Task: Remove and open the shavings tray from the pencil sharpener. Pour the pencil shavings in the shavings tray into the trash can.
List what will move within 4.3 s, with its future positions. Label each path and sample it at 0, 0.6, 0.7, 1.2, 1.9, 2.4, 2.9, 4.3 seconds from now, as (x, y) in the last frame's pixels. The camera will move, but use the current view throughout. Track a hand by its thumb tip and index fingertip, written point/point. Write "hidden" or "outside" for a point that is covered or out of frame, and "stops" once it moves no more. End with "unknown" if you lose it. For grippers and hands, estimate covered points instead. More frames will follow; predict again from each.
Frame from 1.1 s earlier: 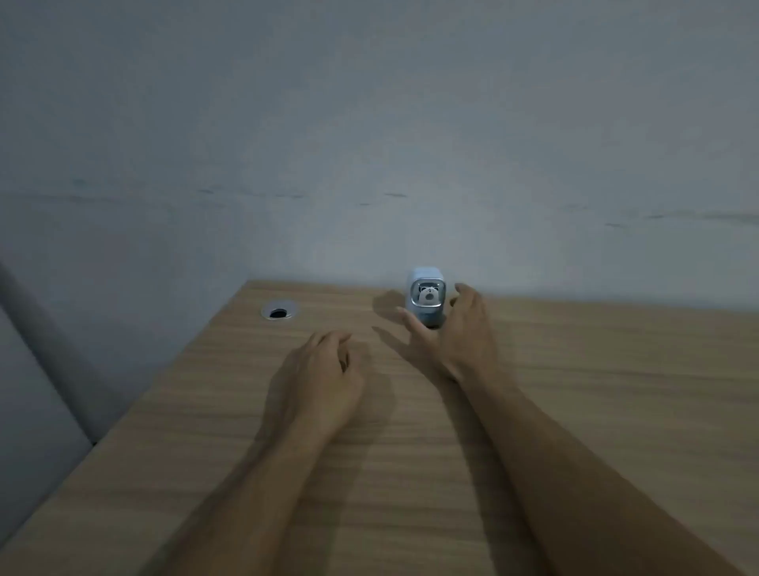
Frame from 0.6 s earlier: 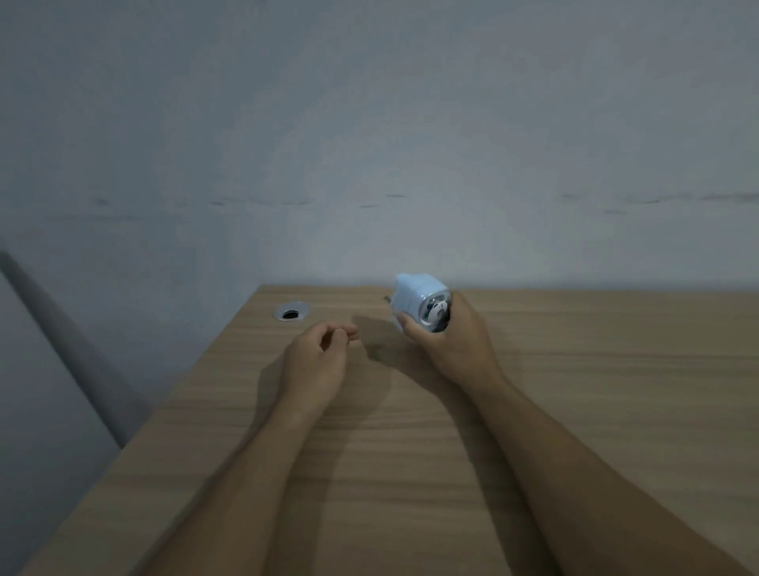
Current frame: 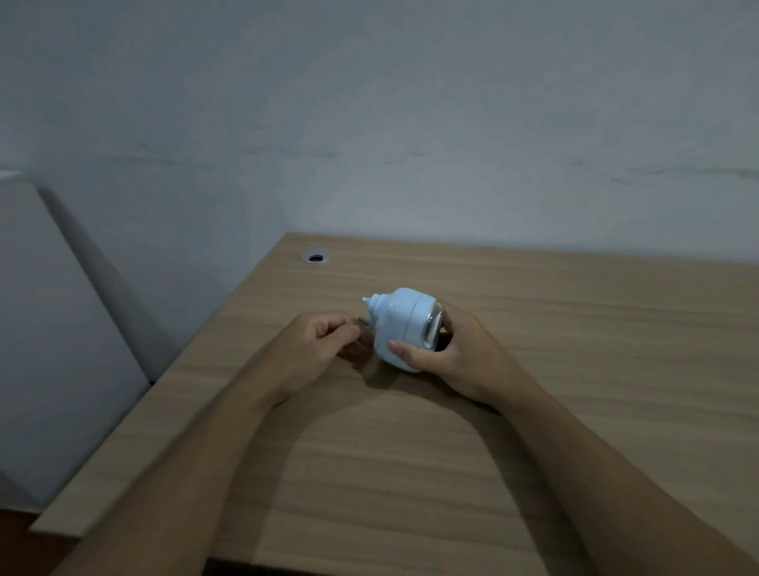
light blue pencil sharpener: (406, 328) (401, 348) (400, 349) (411, 349) stops
translucent blue shavings tray: hidden (377, 369) (373, 369) (344, 369) (256, 436) outside outside outside
brown pencil shavings: hidden hidden hidden (347, 372) (261, 442) outside outside outside
left hand: (353, 327)/(371, 342) (379, 383)/(386, 345) (371, 384)/(383, 345) (324, 397)/(326, 354) (243, 478)/(242, 421) outside outside outside
right hand: (395, 346)/(401, 306) (404, 378)/(409, 334) (405, 377)/(411, 335) (409, 377)/(413, 329) (403, 430)/(425, 383) outside outside outside

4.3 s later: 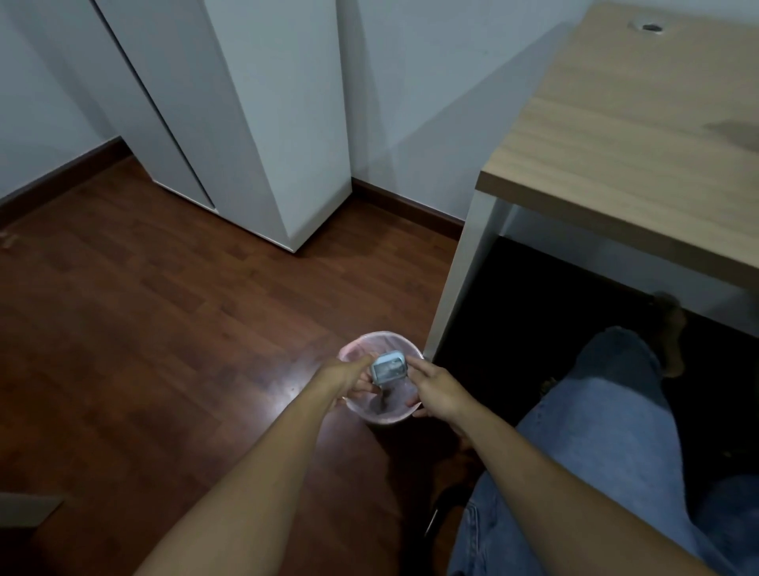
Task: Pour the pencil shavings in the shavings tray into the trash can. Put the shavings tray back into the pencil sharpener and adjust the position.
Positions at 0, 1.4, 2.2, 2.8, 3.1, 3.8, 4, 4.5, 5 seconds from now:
translucent blue shavings tray: (389, 368) (392, 116) outside outside hidden hidden hidden hidden hidden
left hand: (376, 354)/(375, 378) (385, 122)/(372, 99) outside outside outside outside outside outside outside
right hand: (413, 367)/(403, 353) (479, 50)/(467, 40) outside outside outside outside outside outside outside

